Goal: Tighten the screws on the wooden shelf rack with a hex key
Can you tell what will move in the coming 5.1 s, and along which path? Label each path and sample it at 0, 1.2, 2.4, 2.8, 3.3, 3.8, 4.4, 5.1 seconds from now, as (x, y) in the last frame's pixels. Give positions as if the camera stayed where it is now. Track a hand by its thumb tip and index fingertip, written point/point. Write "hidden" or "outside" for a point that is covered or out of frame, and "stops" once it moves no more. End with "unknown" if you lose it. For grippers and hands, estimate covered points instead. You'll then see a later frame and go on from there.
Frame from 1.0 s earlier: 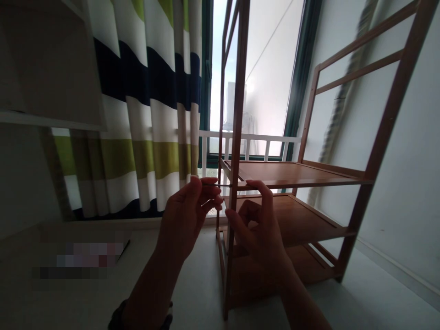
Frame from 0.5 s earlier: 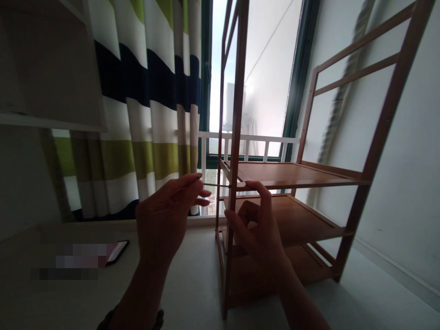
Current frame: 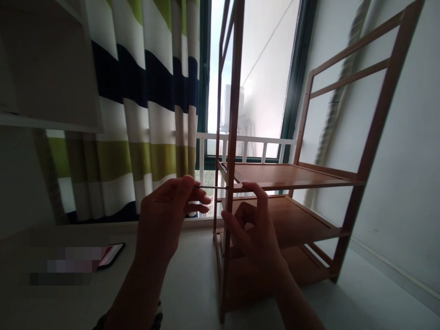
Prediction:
left hand: (195, 178)/(199, 186) (201, 184)/(205, 186) (198, 187)/(204, 188) (204, 183)/(203, 186) (204, 192)/(201, 181) (201, 190)/(203, 185) (201, 185)/(199, 205) (202, 188)/(205, 180)

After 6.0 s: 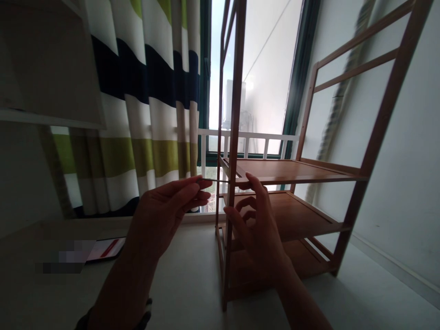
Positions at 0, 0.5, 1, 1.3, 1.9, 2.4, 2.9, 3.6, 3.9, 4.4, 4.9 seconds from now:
metal hex key: (214, 181) (214, 182) (213, 182) (214, 183) (214, 184) (214, 182) (213, 182) (212, 182) (214, 183) (214, 182) (206, 186)
left hand: (199, 186)/(199, 178) (200, 186)/(202, 180) (202, 182)/(201, 198) (200, 185)/(205, 191) (208, 188)/(210, 183) (198, 183)/(203, 178) (202, 190)/(201, 180) (200, 176)/(196, 202) (204, 179)/(203, 193) (201, 186)/(207, 180) (192, 181)/(196, 178)

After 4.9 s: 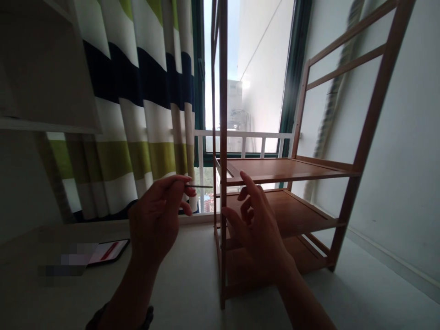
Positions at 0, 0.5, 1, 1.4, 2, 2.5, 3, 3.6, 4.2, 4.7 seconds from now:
metal hex key: (198, 187) (219, 214) (305, 177) (401, 188) (332, 190) (291, 191) (295, 196) (314, 193) (325, 182) (320, 185)
wooden shelf rack: (283, 172) (283, 172) (286, 173) (283, 173) (257, 171) (217, 173) (217, 171) (207, 173) stops
left hand: (183, 183)/(188, 179) (214, 219)/(218, 214) (224, 207)/(219, 200) (226, 209)/(231, 211) (189, 201)/(198, 209) (131, 206)/(149, 213) (154, 214)/(140, 208) (277, 193)/(273, 191) (310, 189)/(286, 164) (303, 187)/(291, 171)
right hand: (229, 212)/(242, 175) (230, 224)/(222, 217) (297, 189)/(295, 185) (403, 191)/(388, 192) (334, 190)/(331, 189) (290, 191)/(288, 197) (292, 194)/(286, 199) (315, 187)/(311, 194) (328, 183)/(315, 174) (326, 178)/(315, 174)

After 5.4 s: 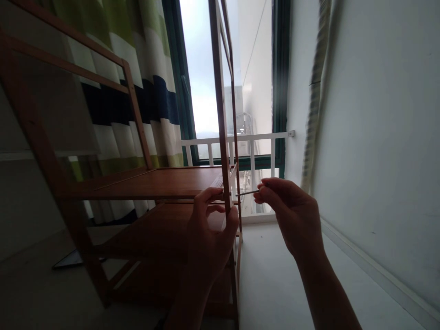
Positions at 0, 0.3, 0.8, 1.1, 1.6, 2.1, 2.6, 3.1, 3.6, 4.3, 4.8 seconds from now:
left hand: (233, 209)/(220, 191) (219, 207)/(219, 194) (239, 207)/(202, 178) (235, 205)/(209, 189) (234, 206)/(211, 190) stops
right hand: (262, 192)/(264, 181) (253, 195)/(256, 188) (256, 195)/(260, 185) (255, 195)/(259, 187) (257, 194)/(261, 186) (256, 196)/(261, 189) (256, 194)/(257, 184) (254, 194)/(255, 201) (265, 195)/(260, 189) (256, 200)/(256, 193) (257, 201)/(254, 197)

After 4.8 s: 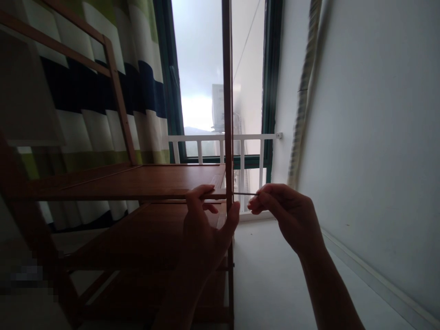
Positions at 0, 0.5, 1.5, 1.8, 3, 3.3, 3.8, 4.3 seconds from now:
right hand: (261, 198)/(258, 194) (268, 191)/(259, 187) (265, 199)/(260, 189) (261, 207)/(259, 187) (265, 189)/(260, 183) (260, 191)/(258, 189) (266, 206)/(254, 207) (262, 195)/(259, 194)

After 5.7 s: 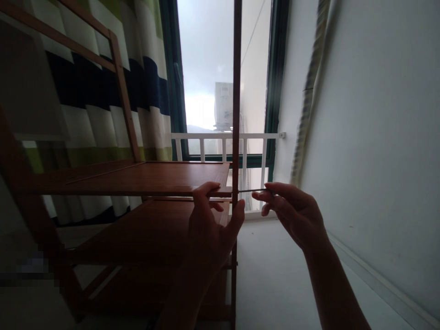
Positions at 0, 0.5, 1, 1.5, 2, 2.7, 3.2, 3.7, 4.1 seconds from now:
right hand: (275, 201)/(270, 186) (272, 188)/(267, 196) (268, 196)/(269, 178) (268, 203)/(264, 202) (274, 193)/(268, 190) (275, 183)/(267, 199) (267, 191)/(265, 206) (274, 208)/(270, 187) (273, 189)/(271, 197)

